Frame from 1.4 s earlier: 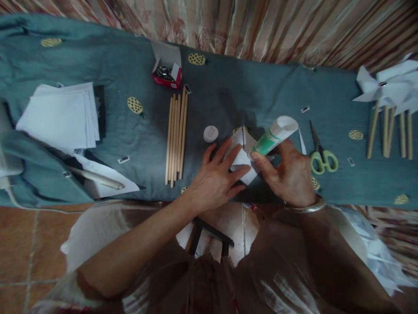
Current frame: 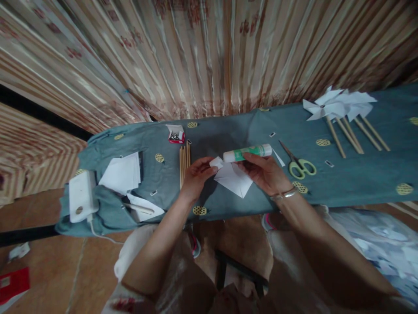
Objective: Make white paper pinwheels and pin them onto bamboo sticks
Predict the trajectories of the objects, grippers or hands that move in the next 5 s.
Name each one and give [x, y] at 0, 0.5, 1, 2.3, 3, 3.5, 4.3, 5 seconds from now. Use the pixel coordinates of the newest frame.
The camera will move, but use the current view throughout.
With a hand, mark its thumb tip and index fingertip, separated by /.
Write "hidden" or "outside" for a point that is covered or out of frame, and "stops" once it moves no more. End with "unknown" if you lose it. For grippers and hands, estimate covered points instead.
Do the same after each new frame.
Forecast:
green and white glue stick: [248, 154] [244, 156] [238, 160] [213, 158] stops
white glue stick cap: [216, 163] [216, 164] [217, 167] [200, 168] stops
left hand: [220, 168]/[214, 161] [220, 169]/[215, 161] [221, 173]/[215, 164] [237, 193]/[236, 190] [237, 190]/[237, 188] [235, 190]/[239, 187] [235, 186]/[238, 185] [235, 185]/[238, 185]
right hand: [244, 154]/[245, 154] [240, 158]/[242, 158] [233, 159]/[232, 161] [252, 189]/[244, 186] [241, 186]/[240, 186] [239, 182]/[239, 183] [243, 183]/[241, 184] [246, 183]/[237, 179]

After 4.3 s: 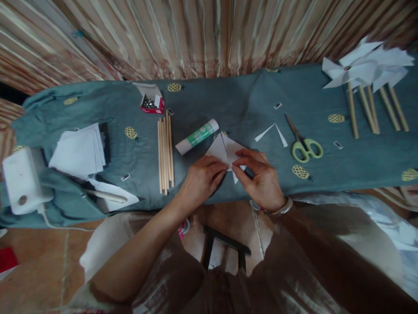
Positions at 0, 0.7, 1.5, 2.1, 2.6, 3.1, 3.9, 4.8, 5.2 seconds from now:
left hand: [225, 171]/[229, 170] [226, 170]/[228, 170] [224, 172]/[229, 168] [221, 170]/[226, 169] [221, 167]/[222, 167] [221, 165]/[220, 168] [220, 164]/[220, 167] [221, 168]/[224, 166] [220, 169]/[223, 167]
right hand: [235, 167]/[232, 168] [239, 168]/[228, 162] [236, 170]/[223, 163] [245, 155]/[241, 141] [248, 160]/[242, 148] [241, 171]/[230, 167] [239, 172]/[229, 167] [234, 172]/[221, 161] [236, 169]/[222, 162]

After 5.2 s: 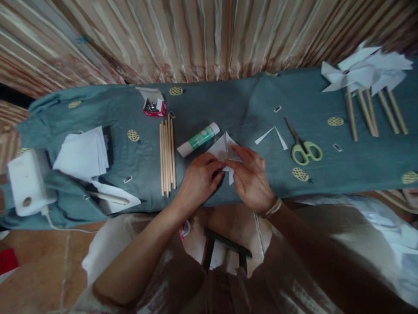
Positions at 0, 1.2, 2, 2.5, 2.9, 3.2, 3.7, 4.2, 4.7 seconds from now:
green and white glue stick: [201, 138] [201, 138] [201, 138] [201, 137] [232, 149] [241, 144] [224, 145] [211, 149] [209, 156]
white glue stick cap: [184, 150] [184, 150] [184, 150] [184, 149] [205, 160] [196, 157] [188, 157] [157, 155] [157, 158]
slit white paper square: [227, 154] [227, 162] [229, 162] [225, 164] [225, 169] stops
left hand: [221, 171]/[224, 168] [219, 174]/[221, 171] [232, 184]/[230, 182] [193, 150]/[191, 139] [219, 163]/[216, 149] [214, 160]/[210, 148] [214, 153]/[210, 137] [198, 142]/[200, 130] [199, 145]/[202, 135]
right hand: [237, 171]/[223, 164] [244, 173]/[237, 166] [246, 180]/[237, 171] [239, 168]/[235, 157] [242, 152]/[239, 131] [259, 140]/[254, 136] [242, 150]/[240, 141] [234, 166]/[225, 163] [233, 175]/[223, 173]

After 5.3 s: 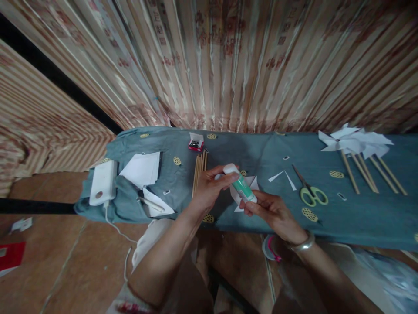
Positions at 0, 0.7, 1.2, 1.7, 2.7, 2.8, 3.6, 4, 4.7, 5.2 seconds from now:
green and white glue stick: [240, 184] [240, 183] [241, 184] [241, 191] [278, 180] [285, 177] [269, 182] [266, 183] [257, 181] [253, 184]
white glue stick cap: [219, 177] [218, 177] [216, 177] [216, 180] [229, 196] [226, 195] [216, 182] stops
left hand: [241, 174]/[239, 170] [240, 173]/[237, 169] [240, 174]/[238, 170] [243, 181]/[241, 175] [248, 201]/[247, 180] [240, 198]/[242, 181] [252, 223]/[248, 203] [252, 224]/[247, 203] [254, 226]/[248, 204] [254, 223]/[249, 208]
right hand: [245, 205]/[241, 205] [242, 199]/[242, 192] [252, 202]/[246, 208] [257, 202]/[245, 204] [285, 170]/[275, 176] [291, 170]/[282, 175] [255, 190]/[262, 189] [251, 192]/[261, 189] [246, 190]/[253, 188] [246, 195]/[249, 190]

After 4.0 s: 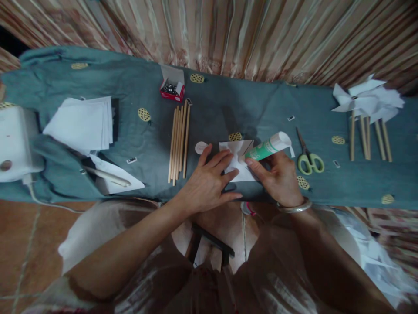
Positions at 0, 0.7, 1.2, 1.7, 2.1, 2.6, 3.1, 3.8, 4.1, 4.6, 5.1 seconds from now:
green and white glue stick: [265, 149] [255, 146] [250, 151] [255, 153] [259, 149] [254, 147] [252, 153] [306, 136] [288, 139] [265, 144] [260, 144]
white glue stick cap: [201, 147] [201, 147] [201, 147] [201, 147] [201, 147] [201, 147] [201, 147] [201, 147] [198, 147] [206, 147] [219, 148]
slit white paper square: [238, 161] [232, 161] [232, 162] [233, 161] [234, 161] [233, 161] [232, 161] [245, 161] [251, 166] stops
left hand: [241, 197]/[237, 173] [243, 199]/[237, 174] [244, 196]/[238, 178] [243, 197]/[238, 178] [243, 198]/[238, 179] [243, 198]/[237, 177] [244, 196]/[239, 179] [235, 183]/[235, 164] [203, 166]/[206, 141] [208, 154]/[209, 141] [226, 158]/[224, 142]
right hand: [245, 160]/[255, 156] [238, 158]/[246, 155] [238, 164]/[241, 158] [240, 167]/[247, 163] [242, 162]/[249, 159] [239, 160]/[244, 157] [240, 166]/[244, 162] [297, 134]/[295, 139] [298, 128]/[289, 139] [270, 139]/[268, 143] [266, 143]/[264, 142]

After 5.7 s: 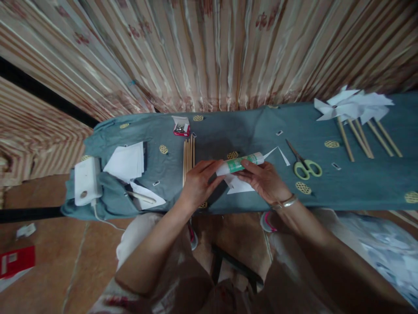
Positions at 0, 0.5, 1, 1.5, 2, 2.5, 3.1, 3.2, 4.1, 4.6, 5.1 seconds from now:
green and white glue stick: [243, 162] [218, 150] stops
white glue stick cap: [222, 169] [204, 159] stops
slit white paper square: [239, 181] [239, 181] [242, 174] [243, 169] [243, 168] [245, 167] [247, 172] stops
left hand: [224, 176]/[224, 163] [212, 161]/[211, 155] [223, 180]/[231, 177] [232, 178]/[234, 179] [232, 177]/[234, 178] [235, 179]/[237, 181] [239, 185]/[241, 185] [239, 185]/[241, 185] [239, 187]/[239, 185] [240, 186]/[239, 184] [236, 184]/[236, 184]
right hand: [242, 161]/[241, 162] [247, 160]/[245, 157] [253, 184]/[244, 182] [250, 189]/[241, 187] [249, 189]/[242, 185] [257, 187]/[251, 179] [252, 192]/[246, 190] [252, 191]/[245, 189] [248, 186]/[246, 184] [246, 183]/[246, 186] [248, 185]/[248, 188]

